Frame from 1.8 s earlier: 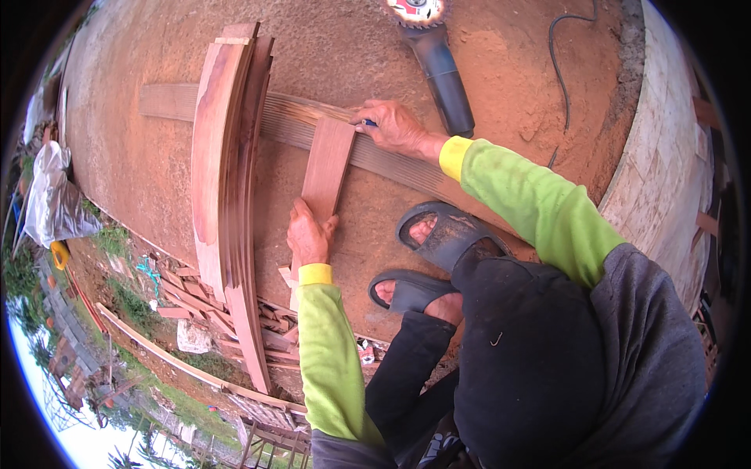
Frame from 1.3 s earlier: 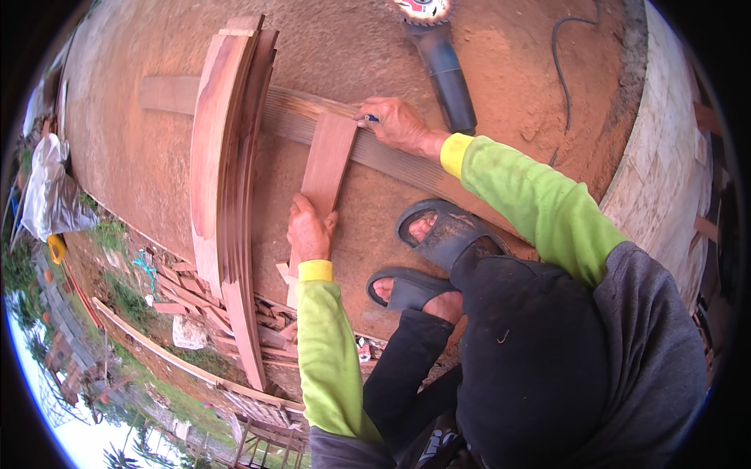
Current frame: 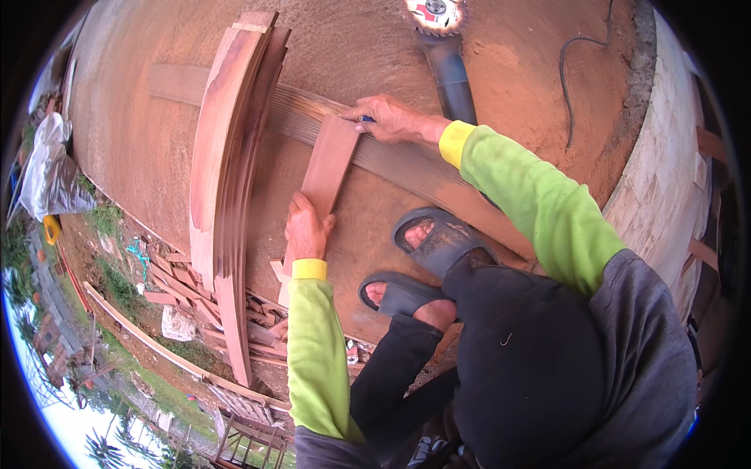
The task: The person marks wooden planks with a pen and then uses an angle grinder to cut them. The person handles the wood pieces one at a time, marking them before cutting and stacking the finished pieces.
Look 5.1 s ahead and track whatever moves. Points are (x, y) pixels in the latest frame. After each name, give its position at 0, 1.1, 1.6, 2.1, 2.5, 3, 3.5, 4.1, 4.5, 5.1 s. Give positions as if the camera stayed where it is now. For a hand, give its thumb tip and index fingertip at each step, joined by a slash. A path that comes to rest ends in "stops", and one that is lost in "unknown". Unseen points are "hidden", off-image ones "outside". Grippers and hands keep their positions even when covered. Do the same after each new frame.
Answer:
blue pen: (366, 118) (400, 75) (275, 190) (273, 276) (289, 276) (274, 269) (289, 277) (254, 259) (242, 188) (308, 185)
short reddish wooden plank: (318, 189) (317, 196) (323, 202) (338, 182) (347, 185) (340, 188) (346, 191) (332, 185) (329, 186) (366, 248)
long pale wooden plank: (285, 293) (285, 293) (285, 293) (285, 293) (285, 293) (285, 293) (285, 293) (285, 293) (285, 293) (317, 224)
left hand: (330, 216)/(304, 201) (332, 217)/(306, 202) (342, 194)/(312, 184) (344, 155)/(331, 144) (353, 162)/(340, 151) (345, 160)/(330, 148) (354, 169)/(338, 157) (347, 168)/(328, 156) (338, 183)/(312, 175) (372, 266)/(352, 246)
right hand: (355, 129)/(340, 117) (374, 46)/(364, 69) (269, 206)/(276, 200) (283, 286)/(284, 277) (299, 284)/(296, 273) (280, 270)/(278, 263) (298, 284)/(295, 274) (268, 268)/(265, 259) (238, 204)/(249, 194) (355, 155)/(315, 149)

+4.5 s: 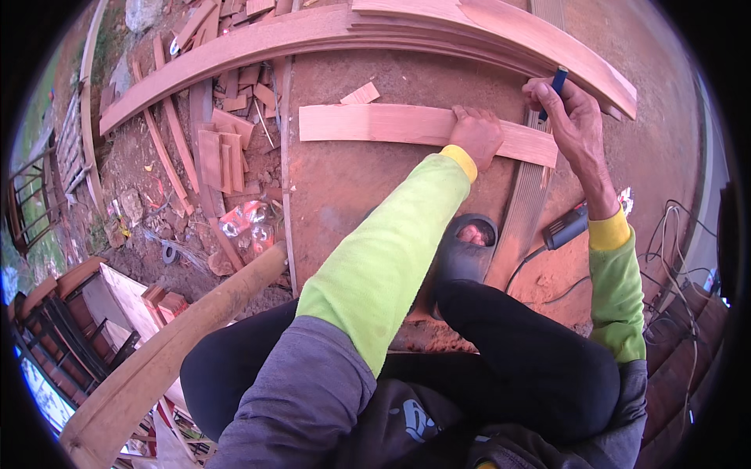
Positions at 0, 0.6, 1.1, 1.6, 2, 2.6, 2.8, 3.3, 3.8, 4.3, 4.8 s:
blue pen: (553, 91) (538, 147) (527, 179) (502, 235) (491, 234) (482, 234) (479, 231) (500, 220) (520, 213) (488, 207) (459, 201)
short reddish wooden plank: (464, 129) (416, 186) (422, 182) stops
long pale wooden plank: (332, 122) (406, 121) (422, 147) (393, 144) (330, 100) (466, 135) (482, 132) stops
left hand: (484, 143)/(482, 115) (404, 202)/(420, 173) (377, 205)/(370, 177) (381, 151)/(384, 133) (383, 122)/(344, 87) (468, 157)/(493, 119) (484, 154)/(508, 116) (441, 144)/(454, 105) (418, 202)/(420, 168) (408, 199)/(412, 159) (408, 193)/(414, 163)
right hand: (536, 82)/(529, 86) (516, 157)/(520, 122) (520, 204)/(531, 170) (483, 247)/(509, 207) (478, 238)/(486, 218) (471, 239)/(478, 235) (471, 235)/(477, 231) (491, 221)/(490, 220) (509, 208)/(504, 209) (489, 193)/(482, 194) (473, 184)/(466, 184)

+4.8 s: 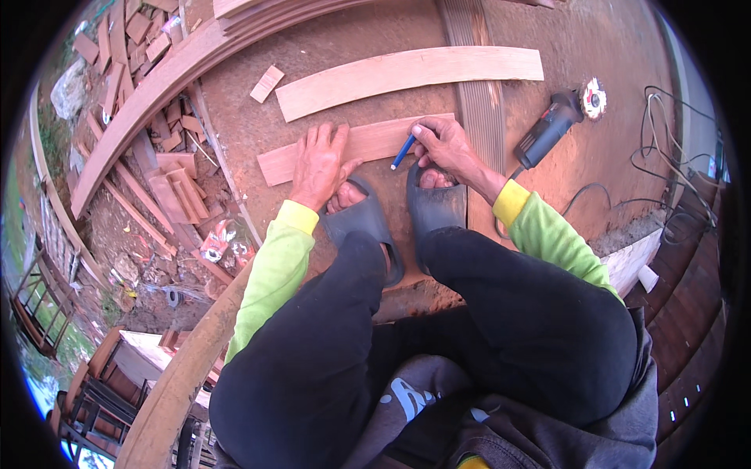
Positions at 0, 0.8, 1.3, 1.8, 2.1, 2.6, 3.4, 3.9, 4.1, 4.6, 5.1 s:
angle grinder: (557, 122) (557, 122) (547, 114) (564, 114) (572, 111) (543, 117) (551, 122) (550, 120) (564, 115) (564, 128) (561, 148)
left hand: (352, 160)/(346, 129) (341, 155)/(341, 140) (352, 110)/(362, 89) (556, 137)/(537, 120) (619, 183)/(612, 168) (616, 228)/(612, 214) (619, 231)/(628, 211) (552, 180)/(546, 160) (563, 147)/(547, 128) (570, 164)/(558, 127) (547, 192)/(548, 151)
right hand: (415, 127)/(409, 130) (441, 120)/(440, 111) (524, 122)/(541, 134) (546, 114)/(539, 118) (543, 118)/(535, 122) (532, 118)/(530, 128) (532, 118)/(534, 128) (528, 121)/(532, 129) (549, 119)/(542, 123) (575, 165)/(562, 152) (586, 154)/(551, 138)

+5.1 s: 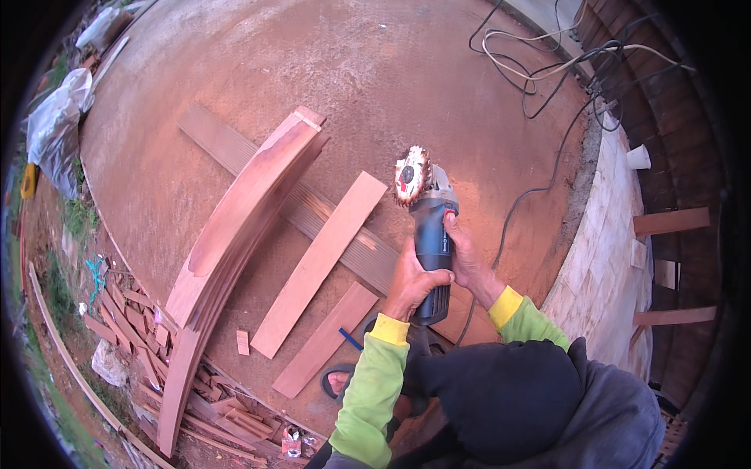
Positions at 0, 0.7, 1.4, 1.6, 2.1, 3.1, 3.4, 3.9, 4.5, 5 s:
angle grinder: (432, 232) (448, 234) (442, 222) (432, 225) (427, 230) stops
left hand: (451, 276)/(431, 239) (467, 275)/(442, 245) (353, 272)/(323, 247) (332, 274)/(303, 249) (341, 274)/(317, 247) stops
right hand: (453, 211)/(425, 227) (474, 197)/(442, 212) (430, 229)/(435, 221) (421, 237)/(429, 221) (421, 247)/(430, 222) stops

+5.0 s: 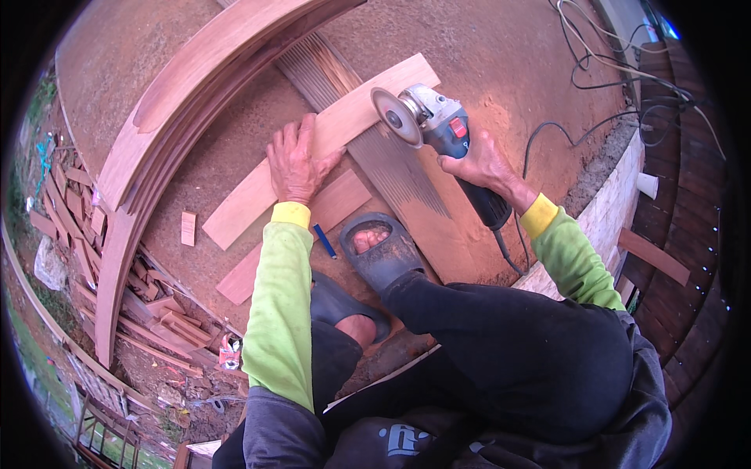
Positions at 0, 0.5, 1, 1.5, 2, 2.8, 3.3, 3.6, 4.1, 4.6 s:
right hand: (447, 157)/(457, 134) (446, 156)/(458, 131) (445, 155)/(457, 129) (444, 155)/(457, 130) (443, 155)/(457, 130) (441, 153)/(458, 129) (440, 151)/(457, 130) (440, 152)/(457, 129) (438, 149)/(452, 124) (436, 145)/(448, 118)

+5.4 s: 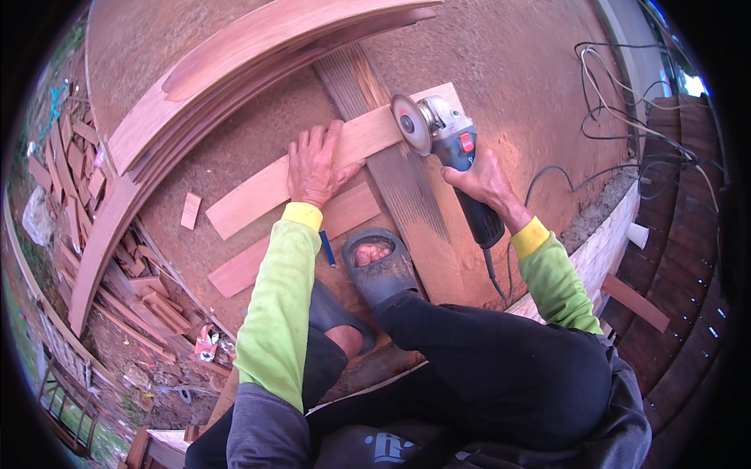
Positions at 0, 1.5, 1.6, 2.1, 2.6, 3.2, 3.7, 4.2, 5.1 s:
long pale wooden plank: (331, 150) (328, 150) (328, 150) (328, 150) (324, 151) (301, 156) (356, 143) stops
angle grinder: (456, 150) (452, 144) (453, 145) (455, 146) (461, 148) (487, 148) (493, 139) stops
left hand: (355, 164)/(338, 124) (355, 164)/(338, 123) (356, 165)/(338, 124) (356, 163)/(338, 124) (351, 164)/(337, 123) (349, 151)/(332, 121) (370, 146)/(353, 158) stops
right hand: (449, 170)/(463, 148) (446, 162)/(458, 141) (446, 162)/(458, 141) (448, 166)/(460, 144) (451, 167)/(465, 146) (474, 160)/(490, 143) (489, 157)/(513, 136) (490, 156)/(515, 122) (494, 153)/(518, 121)

